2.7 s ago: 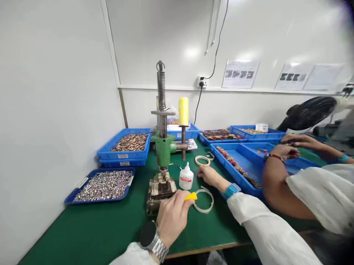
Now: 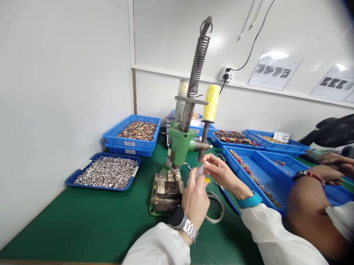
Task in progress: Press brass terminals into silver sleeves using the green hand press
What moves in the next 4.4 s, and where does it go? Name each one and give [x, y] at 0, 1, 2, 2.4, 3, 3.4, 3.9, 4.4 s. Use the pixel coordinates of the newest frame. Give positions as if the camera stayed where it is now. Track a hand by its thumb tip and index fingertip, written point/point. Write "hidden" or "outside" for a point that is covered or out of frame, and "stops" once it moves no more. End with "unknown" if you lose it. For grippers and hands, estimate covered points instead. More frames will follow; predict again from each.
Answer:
blue-handled cutting pliers: [228, 199] [224, 187] [224, 165] [225, 163] [227, 177] [224, 180] [224, 174] [223, 173]
right hand: [206, 163]/[204, 162] [223, 189]/[223, 184] [227, 175]/[213, 163] [229, 175]/[212, 162] [217, 181]/[216, 168] [217, 173]/[210, 171] [212, 173]/[208, 168] [212, 173]/[209, 167]

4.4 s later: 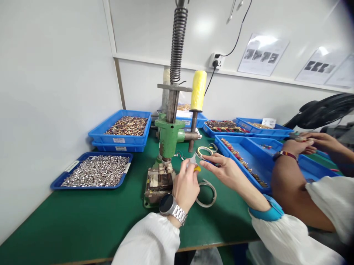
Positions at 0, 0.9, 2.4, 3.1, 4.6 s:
white glue bottle: [191, 163] [191, 163] [191, 164] [192, 162] [217, 173]
yellow bottle cap: [197, 169] [198, 168] [198, 169] [198, 169] [211, 165]
blue-handled cutting pliers: [212, 161] [212, 160] [210, 158] [214, 154] [216, 171]
left hand: [195, 172]/[199, 167] [195, 172]/[198, 168] [194, 173]/[198, 168] [194, 173]/[199, 168] [216, 168]/[213, 169]
right hand: [202, 163]/[200, 157] [202, 162]/[200, 155] [202, 159]/[200, 151] [205, 155]/[204, 148] [216, 180]/[211, 163]

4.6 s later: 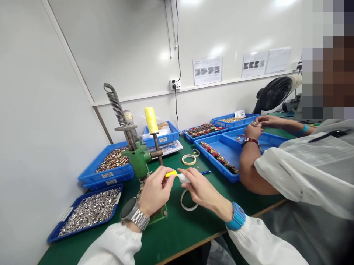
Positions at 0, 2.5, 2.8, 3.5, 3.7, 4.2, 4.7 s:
white glue bottle: [184, 178] [201, 224] [193, 227] [159, 167] [156, 170] stops
yellow bottle cap: [171, 174] [193, 190] [186, 195] hidden hidden hidden [155, 161]
thin white tape roll: [189, 200] [189, 200] [189, 200] [189, 200] [189, 200] [190, 199] [177, 183]
left hand: [174, 175]/[175, 176] [188, 204]/[198, 194] [172, 211]/[188, 199] [146, 201]/[145, 199] [147, 202]/[146, 198] [147, 202]/[147, 193] [146, 203]/[147, 195]
right hand: [185, 184]/[177, 171] [201, 206]/[202, 190] [193, 206]/[186, 196] [153, 168]/[155, 162] [160, 171]/[162, 163] [189, 211]/[187, 212] [173, 184]/[176, 189]

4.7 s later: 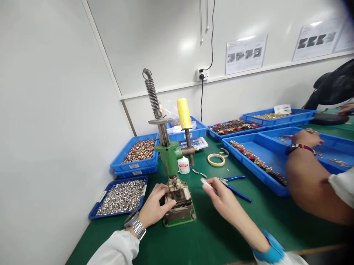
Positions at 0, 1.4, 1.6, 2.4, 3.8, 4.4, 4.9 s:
thin white tape roll: [207, 185] [194, 114] [199, 127] [238, 230] [211, 153] [213, 146] [213, 146]
cream masking tape roll: [216, 160] [216, 160] [216, 160] [216, 160] [216, 160] [227, 159] [215, 261]
press lever with yellow handle: [184, 113] [185, 113] [189, 123] [216, 190] [183, 115] stops
left hand: [174, 201]/[174, 193] [172, 204]/[174, 194] [173, 204]/[174, 193] [172, 203]/[172, 197] [151, 210]/[155, 206] [190, 201]/[191, 197] [196, 252]/[205, 244]
right hand: [205, 186]/[207, 192] [183, 93]/[183, 114] unknown

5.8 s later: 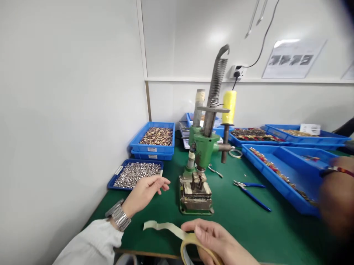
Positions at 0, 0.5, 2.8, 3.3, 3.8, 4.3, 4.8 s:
cream masking tape roll: [200, 254] [182, 236] [190, 231] [192, 246] [190, 249] [191, 245] [190, 243]
left hand: [165, 177]/[170, 183] [182, 213]/[181, 224] unknown
right hand: [195, 226]/[182, 231] [181, 195]/[181, 204] [191, 203]/[186, 212] [189, 205]/[183, 213] [189, 205]/[182, 213] [190, 204]/[182, 209] [189, 201]/[183, 209]

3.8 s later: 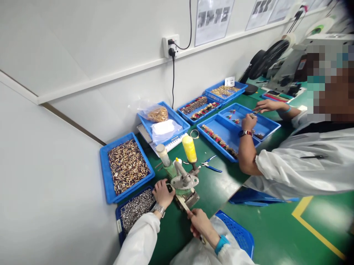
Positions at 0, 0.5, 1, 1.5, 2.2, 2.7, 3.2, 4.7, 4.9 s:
cream masking tape roll: [201, 237] [201, 236] [200, 234] [201, 231] hidden hidden [201, 223] hidden hidden
left hand: [172, 189]/[167, 182] [173, 190]/[164, 180] [182, 200]/[181, 195] [181, 201]/[179, 193] [181, 203]/[178, 194] [181, 203]/[178, 193] [183, 205]/[178, 194] [172, 189]/[176, 186] [172, 189]/[176, 185]
right hand: [188, 210]/[187, 218] [189, 210]/[186, 216] [187, 207]/[186, 216] [188, 205]/[187, 213] [189, 210]/[187, 213] [189, 218]/[187, 222] [202, 209]/[197, 203] [187, 203]/[188, 206] [187, 201]/[187, 205]

